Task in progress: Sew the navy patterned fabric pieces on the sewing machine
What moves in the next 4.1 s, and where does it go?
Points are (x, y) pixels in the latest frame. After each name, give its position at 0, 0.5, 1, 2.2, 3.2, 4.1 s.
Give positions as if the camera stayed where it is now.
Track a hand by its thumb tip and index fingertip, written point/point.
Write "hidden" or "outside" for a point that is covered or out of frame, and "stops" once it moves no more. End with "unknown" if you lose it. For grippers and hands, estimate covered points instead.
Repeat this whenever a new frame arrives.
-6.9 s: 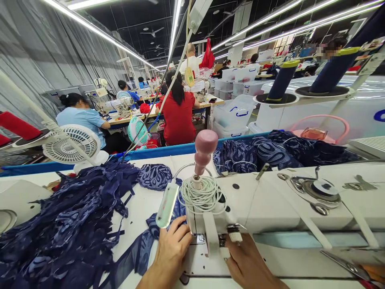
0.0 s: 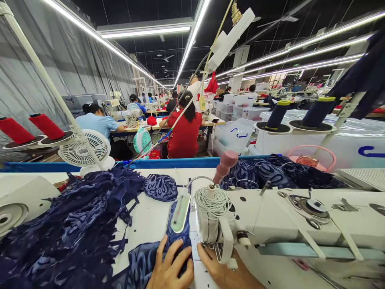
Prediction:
navy patterned bra piece: (167, 250) (174, 250) (175, 249) (172, 245) (171, 241) (170, 239)
left hand: (188, 265)/(191, 262) (189, 265)/(197, 260) (191, 273)/(202, 262) unknown

